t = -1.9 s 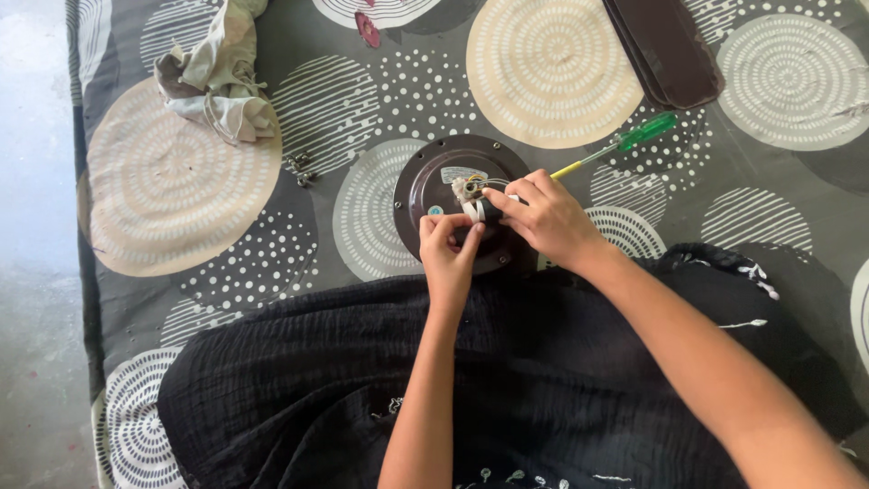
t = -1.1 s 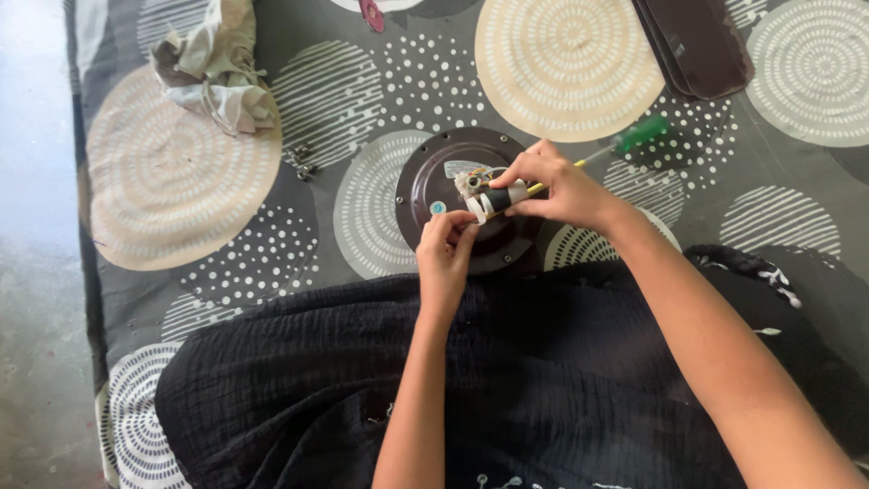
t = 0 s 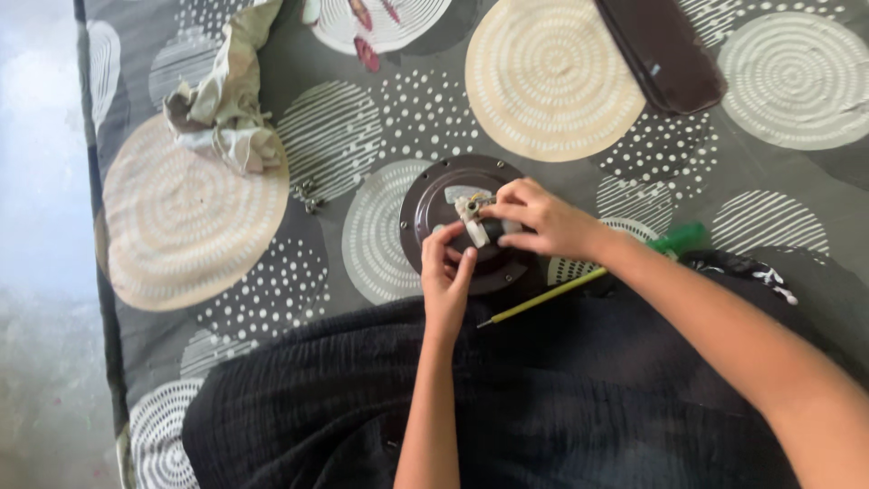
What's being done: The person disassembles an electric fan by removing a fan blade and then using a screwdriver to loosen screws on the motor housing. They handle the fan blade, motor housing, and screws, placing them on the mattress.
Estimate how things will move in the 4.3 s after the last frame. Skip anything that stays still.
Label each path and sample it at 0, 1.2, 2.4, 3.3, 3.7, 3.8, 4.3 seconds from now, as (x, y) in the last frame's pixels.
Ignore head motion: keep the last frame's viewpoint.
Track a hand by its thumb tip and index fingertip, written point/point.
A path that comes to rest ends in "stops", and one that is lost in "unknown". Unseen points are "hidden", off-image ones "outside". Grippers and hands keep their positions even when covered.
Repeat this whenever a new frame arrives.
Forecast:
screwdriver with green handle and yellow shaft: (595, 274) (595, 274) (595, 274) (595, 274) (595, 274) (595, 274) (598, 255)
left hand: (474, 252)/(460, 227) (476, 254)/(466, 226) (472, 252)/(459, 224) (453, 248)/(436, 223) (316, 248)/(302, 229) (306, 256)/(308, 240) (399, 272)/(393, 268)
right hand: (502, 246)/(481, 214) (504, 233)/(499, 217) (525, 226)/(514, 215) (729, 184)/(732, 192) (714, 217)/(725, 235) (703, 227)/(721, 245) (707, 183)/(718, 178)

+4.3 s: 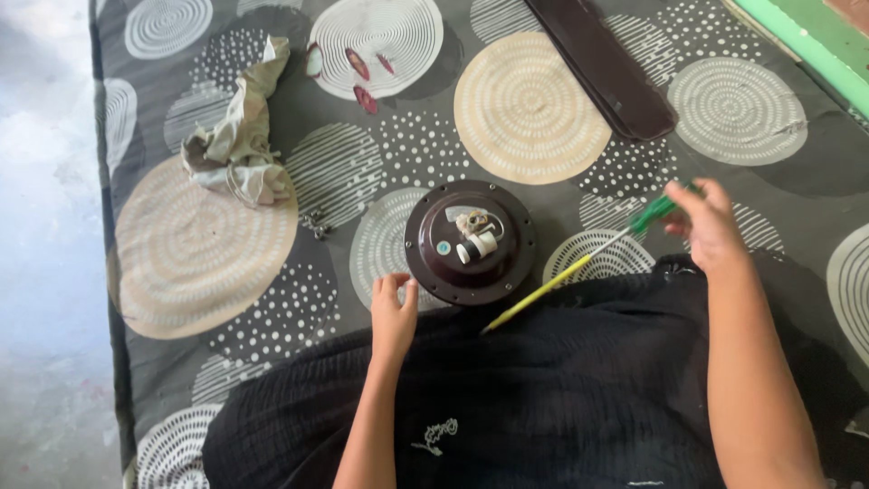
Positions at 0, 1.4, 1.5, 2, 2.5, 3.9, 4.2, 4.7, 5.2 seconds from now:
round dark brown fan motor housing: (470, 242) (473, 239) (476, 233) (478, 234) (477, 237) (472, 231) (472, 222) (494, 205) (499, 270)
screwdriver with green handle and yellow shaft: (592, 254) (603, 222) (598, 234) (548, 374) (524, 385) (541, 355) (570, 345) (558, 325) (581, 358)
left hand: (412, 282)/(405, 280) (451, 277)/(476, 294) (469, 277)/(499, 295) (493, 275)/(536, 289) (490, 284)/(508, 286) (442, 261)/(461, 277) (435, 252)/(457, 267) (488, 261)/(480, 197) (500, 319)/(480, 249)
right hand: (677, 187)/(685, 184) (608, 311)/(579, 306) (604, 315)/(579, 313) (568, 413)/(540, 405) (553, 367)/(556, 343) (523, 232)/(522, 242) (524, 260)/(533, 217) (502, 247)/(528, 218) (523, 303)/(536, 248)

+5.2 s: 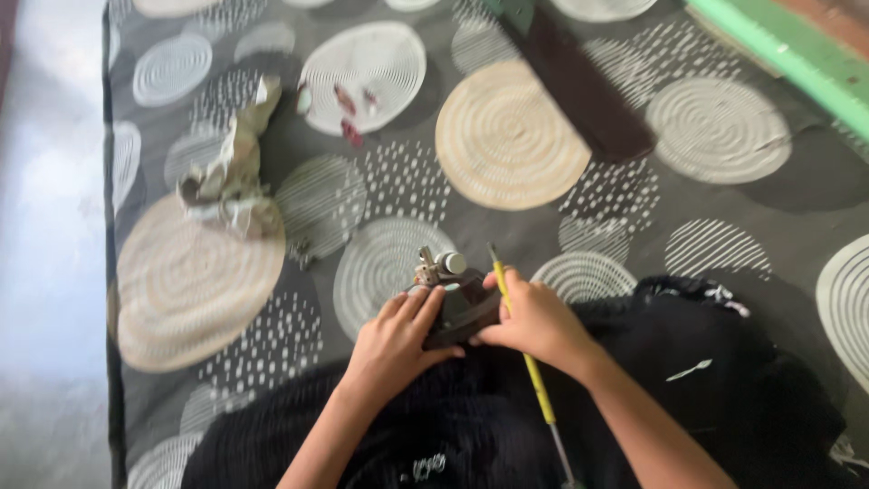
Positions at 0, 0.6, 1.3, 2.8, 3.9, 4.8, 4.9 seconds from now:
round dark brown fan motor housing: (451, 307) (433, 350) (423, 312) (413, 311) stops
screwdriver with green handle and yellow shaft: (540, 394) (507, 398) (482, 395) hidden (496, 279) (527, 288) (530, 288)
left hand: (458, 355)/(436, 285) (457, 403)/(437, 330) (424, 343)/(400, 289) (403, 355)/(384, 289) stops
right hand: (483, 338)/(496, 281) (499, 328)/(472, 289) outside/(476, 476) (574, 291)/(576, 299) (678, 309)/(664, 331) (682, 332)/(697, 349) (684, 331)/(702, 348)

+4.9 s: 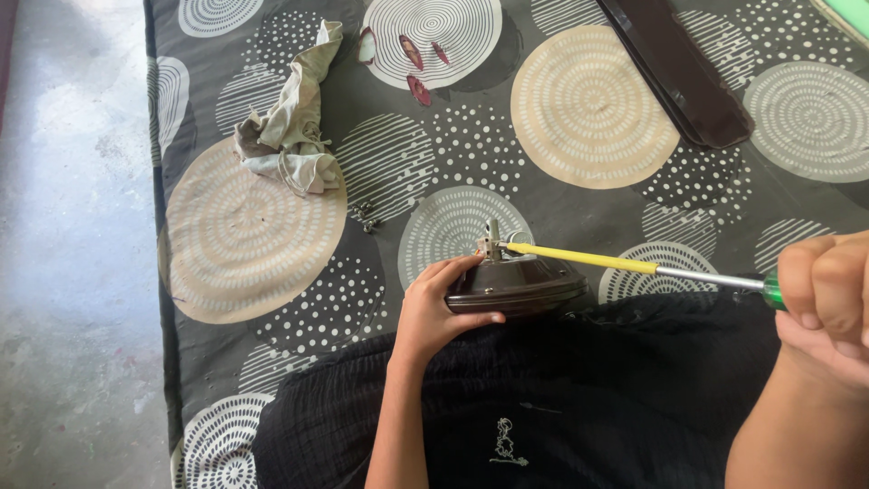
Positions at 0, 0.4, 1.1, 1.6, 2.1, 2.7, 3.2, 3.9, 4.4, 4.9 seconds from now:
round dark brown fan motor housing: (512, 283) (509, 278) (513, 283) (512, 284) (517, 287) (521, 292) (535, 309) (530, 331) (537, 323) (537, 283)
screwdriver with green handle and yellow shaft: (654, 269) (644, 249) (644, 233) (656, 227) (666, 220) (681, 233) (706, 244) (760, 236) (639, 183) (639, 183)
left hand: (504, 321)/(480, 255) (503, 316)/(478, 253) (509, 326)/(485, 258) (504, 327)/(481, 262) (510, 334)/(488, 266) (515, 339)/(491, 270) (526, 362)/(503, 284) (536, 420)/(530, 333) (558, 404)/(543, 323) (549, 363)/(543, 277)
right hand: (865, 331)/outside outside/(853, 298) (865, 227)/(829, 254) outside/(862, 227) outside outside outside outside (647, 245)/(648, 233) (566, 282)/(569, 273)

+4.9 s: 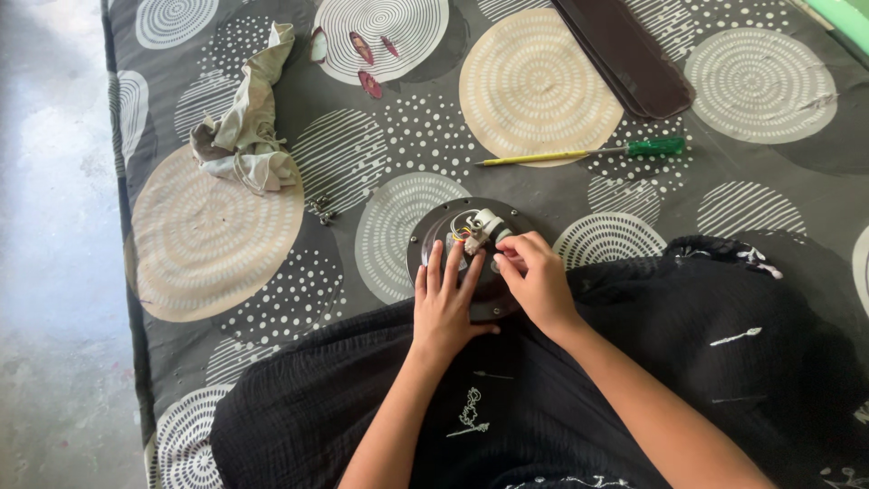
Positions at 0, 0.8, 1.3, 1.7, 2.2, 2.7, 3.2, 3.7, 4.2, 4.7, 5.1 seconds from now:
left hand: (494, 334)/(480, 253) (463, 286)/(447, 259) (450, 274)/(437, 258) (253, 354)/(251, 346) (257, 301)/(216, 300) (443, 265)/(443, 249) (438, 262)/(439, 252) (463, 266)/(457, 232) stops
right hand: (497, 255)/(500, 246) (477, 254)/(482, 249) (479, 258)/(477, 257) (488, 258)/(484, 263) (482, 248)/(476, 261) (479, 250)/(478, 251) (478, 245)/(476, 255) (502, 246)/(498, 205) (500, 235)/(506, 225) (478, 253)/(485, 250) (475, 253)/(482, 251)

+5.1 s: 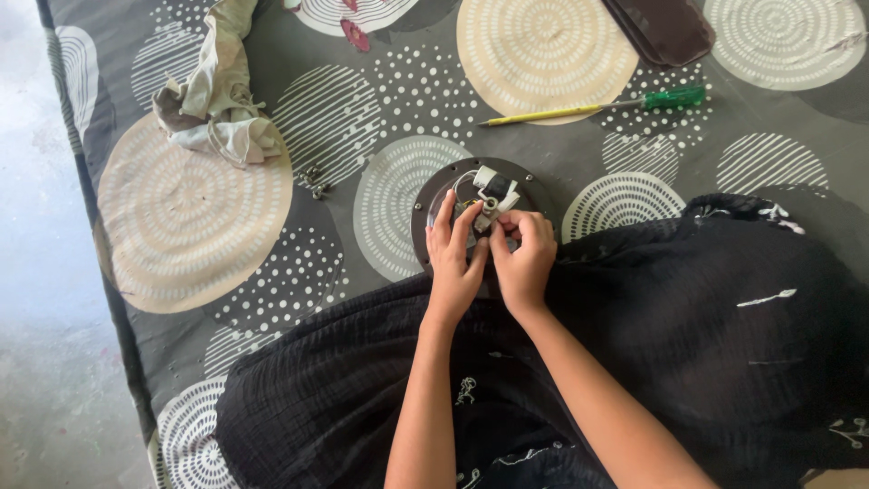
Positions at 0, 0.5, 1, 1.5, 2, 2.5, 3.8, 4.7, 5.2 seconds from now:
left hand: (486, 242)/(480, 205) (481, 246)/(482, 207) (484, 246)/(483, 206) (474, 230)/(473, 221) (453, 225)/(469, 247) (460, 225)/(466, 258) (464, 230)/(467, 263) (463, 226)/(476, 249) (463, 225)/(475, 249)

